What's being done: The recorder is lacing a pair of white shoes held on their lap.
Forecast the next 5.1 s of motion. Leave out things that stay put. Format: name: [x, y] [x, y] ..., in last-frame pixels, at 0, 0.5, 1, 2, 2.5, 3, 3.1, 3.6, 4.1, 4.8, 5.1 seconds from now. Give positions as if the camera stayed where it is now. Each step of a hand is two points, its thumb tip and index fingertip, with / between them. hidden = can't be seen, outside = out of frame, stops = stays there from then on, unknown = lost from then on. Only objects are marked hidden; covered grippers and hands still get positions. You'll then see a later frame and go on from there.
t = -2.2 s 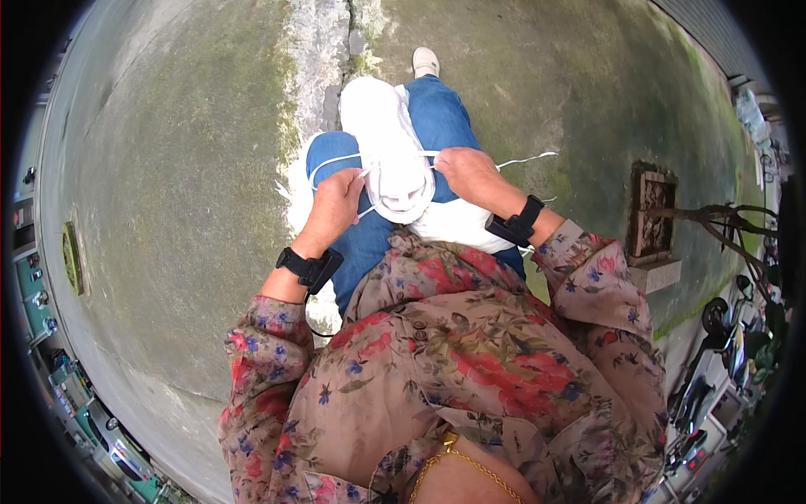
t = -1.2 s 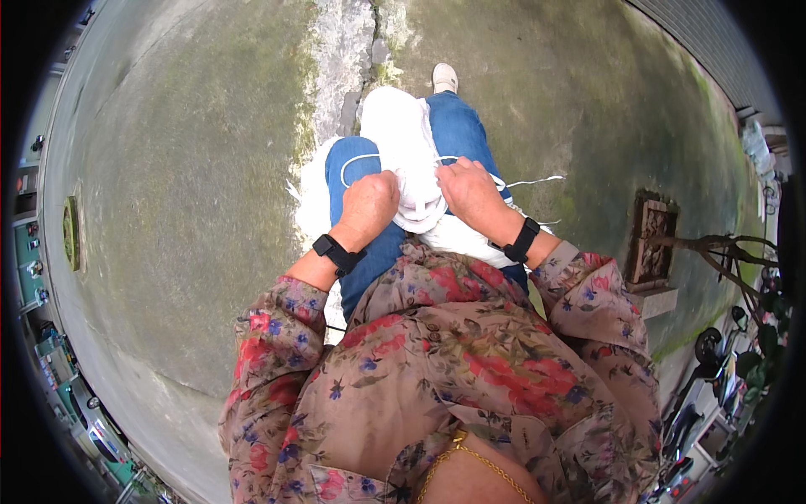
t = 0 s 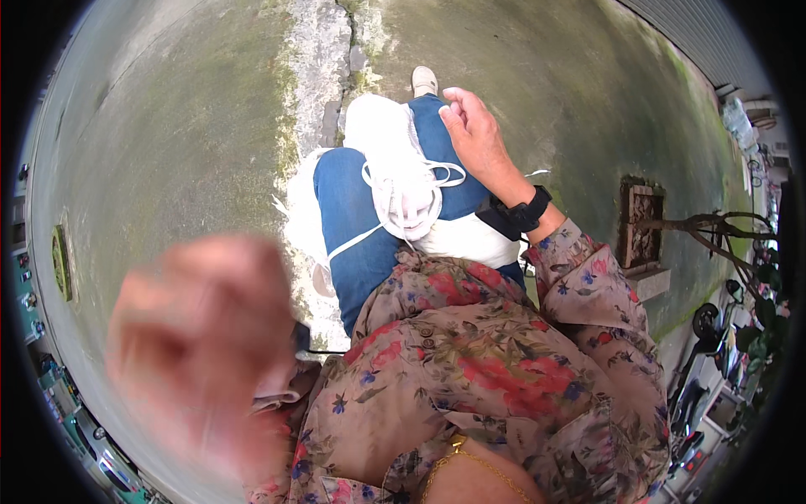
stack of laced white and pink shoe uppers: [393, 166] [332, 191] [330, 181] [381, 152] [366, 185] [206, 166] [195, 257] [195, 257] [195, 257] hidden hidden
stack of white and pink shoe uppers: [302, 214] [302, 214] [302, 214] [352, 225] [247, 239] [85, 296] [110, 273] [191, 251] [254, 252] [244, 261] [244, 261]
stack of white and pink shoe uppers: hidden hidden hidden [364, 182] [220, 168] hidden [87, 110] [237, 120] [196, 114] [238, 119] [314, 98]
right hand: [444, 113]/[448, 100] [431, 156]/[429, 140] [426, 152]/[431, 108] [420, 158]/[443, 121] [412, 127]/[409, 112] [310, 44]/outside [256, 63]/[272, 32] [283, 72]/[266, 98] [205, 78]/[235, 95] [256, 111]/[267, 122] [351, 49]/[340, 66]

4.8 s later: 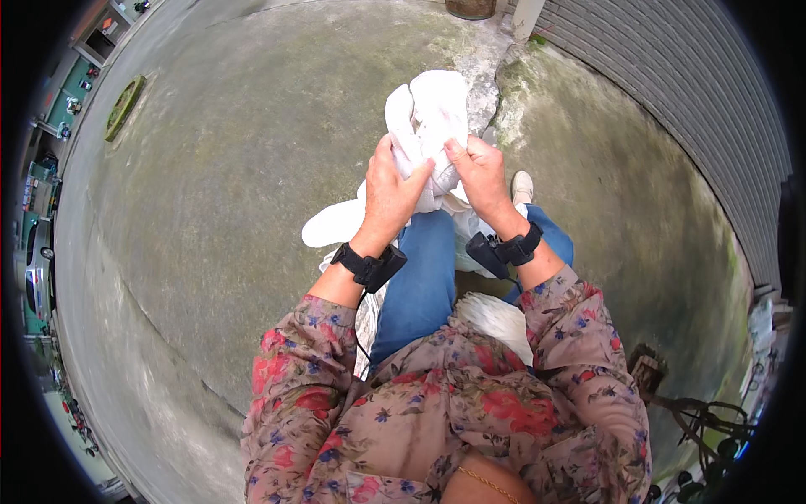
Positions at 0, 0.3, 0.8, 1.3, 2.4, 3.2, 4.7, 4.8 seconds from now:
stack of white and pink shoe uppers: [428, 132] [473, 157] [463, 159] [449, 147] [495, 222] [505, 224] [498, 231] [500, 230]
left hand: [431, 162]/[400, 137] [316, 231]/[318, 224] [390, 229]/[396, 213] [323, 188]/[323, 196] [423, 264]/[410, 259] [470, 245]/[459, 244] [459, 294]/[467, 290] [461, 286]/[470, 282]
right hand: [449, 139]/[444, 150] [515, 145]/[501, 150] [493, 165]/[480, 167] [485, 148]/[474, 146] [534, 232]/[518, 224] [499, 268]/[515, 251] [513, 299]/[511, 287] [518, 300]/[517, 289]

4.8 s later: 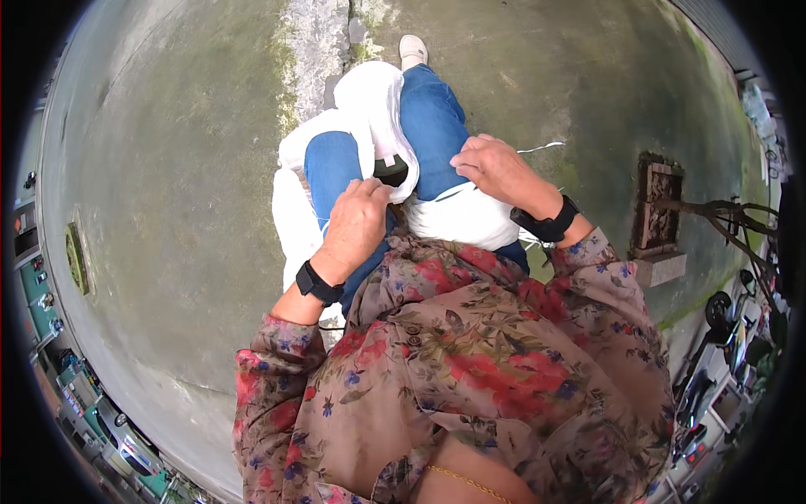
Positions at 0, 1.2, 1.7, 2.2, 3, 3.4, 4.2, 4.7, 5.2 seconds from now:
flat white shoelace: hidden [443, 173] [408, 188] [411, 167] [406, 150] [388, 105] [390, 103] [386, 109] [378, 104]
left hand: [381, 205]/[389, 195] [373, 217]/[378, 226] [396, 185]/[398, 184] [396, 163]/[399, 157] [381, 179]/[385, 186] [376, 123]/[356, 113] [379, 115]/[360, 114] [377, 116]/[358, 115] [373, 121]/[362, 111]
right hand: [457, 181]/[450, 169] [533, 136]/[531, 132] [409, 177]/[422, 185] [410, 155]/[404, 151] [416, 120]/[422, 123] [400, 109]/[401, 108] [399, 107]/[403, 110] [399, 109]/[397, 113] [393, 101]/[383, 92]

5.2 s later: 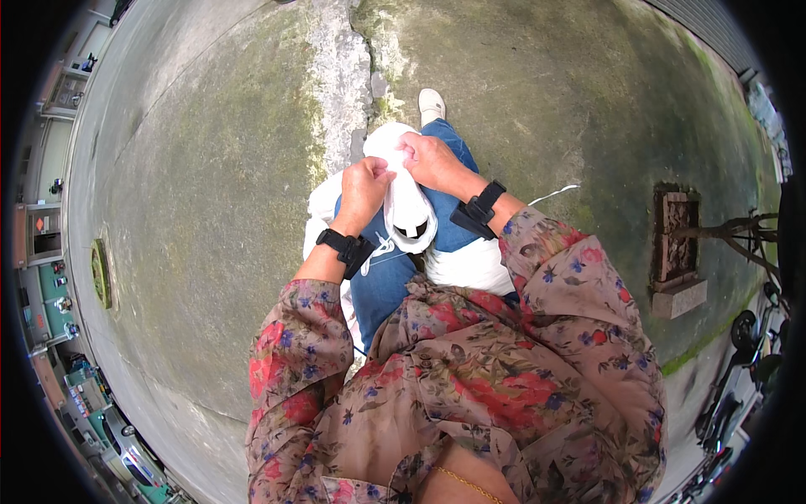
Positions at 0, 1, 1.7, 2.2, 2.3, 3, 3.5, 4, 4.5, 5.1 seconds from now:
flat white shoelace: [397, 160] [385, 166] [418, 158] [405, 162] [404, 161] [404, 158] [407, 158] [411, 159] [393, 188] [408, 178]
left hand: [393, 175]/[384, 166] [129, 292]/[131, 280] [330, 184]/[333, 179] [392, 163]/[394, 169] [392, 164]/[394, 169] [376, 163]/[377, 150] [397, 171]/[390, 172] [403, 174]/[396, 170] [361, 269]/[358, 280] [404, 144]/[386, 146]
right hand: [409, 157]/[401, 149] [470, 161]/[468, 152] [684, 83]/[672, 70] [420, 171]/[424, 174] [416, 166]/[419, 170] [402, 173]/[415, 169] [419, 174]/[420, 169] [419, 169]/[418, 154] [421, 177]/[418, 167] [458, 219]/[445, 227]

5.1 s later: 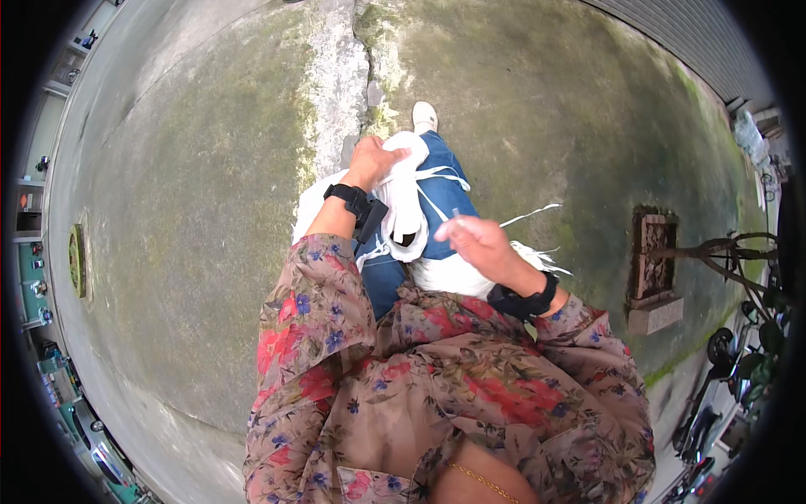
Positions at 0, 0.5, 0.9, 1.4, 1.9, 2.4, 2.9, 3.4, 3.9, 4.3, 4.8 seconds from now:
flat white shoelace: [418, 183] [419, 179] [418, 182] [396, 171] [395, 186] [394, 179] [386, 179] [383, 178] [383, 179] [413, 189] [416, 186]
left hand: [407, 151]/[388, 152] [382, 154]/[361, 160] [374, 170]/[378, 171] [378, 174]/[374, 178] [386, 173]/[379, 172] [391, 189]/[385, 184] [385, 188]/[382, 170] [386, 188]/[385, 173] [381, 187]/[382, 174] [384, 194]/[376, 167] [407, 206]/[411, 204]
right hand: [463, 226]/[449, 233] [700, 289]/[695, 283] [600, 204]/[587, 214] [403, 167]/[412, 169] [399, 196]/[392, 196] [398, 178]/[403, 174] [397, 179]/[402, 178] [397, 177]/[400, 175] [393, 176]/[396, 174] [457, 261]/[468, 258] [433, 167]/[430, 187]

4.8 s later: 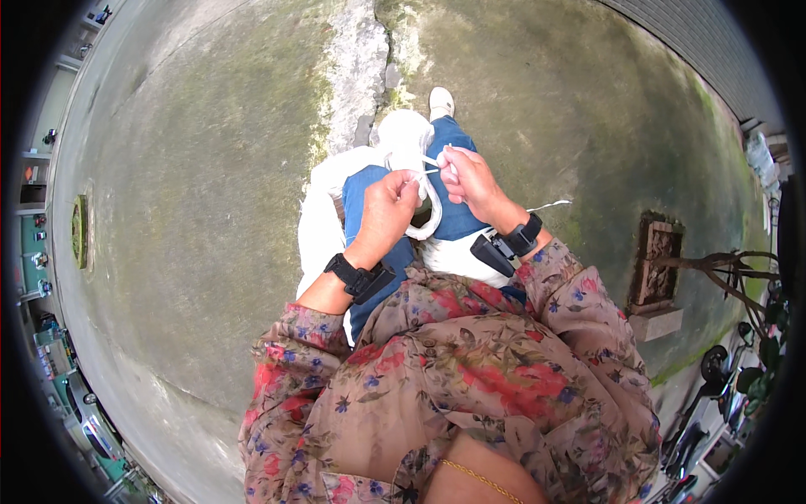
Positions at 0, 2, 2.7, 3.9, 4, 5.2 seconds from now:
flat white shoelace: [428, 166] [468, 154] [436, 161] [474, 125] [475, 127] [486, 159]
left hand: [419, 186]/[422, 184] [405, 152]/[400, 155] [405, 153]/[388, 158] [406, 134]/[383, 118] [405, 134]/[383, 117] [394, 157]/[391, 152]

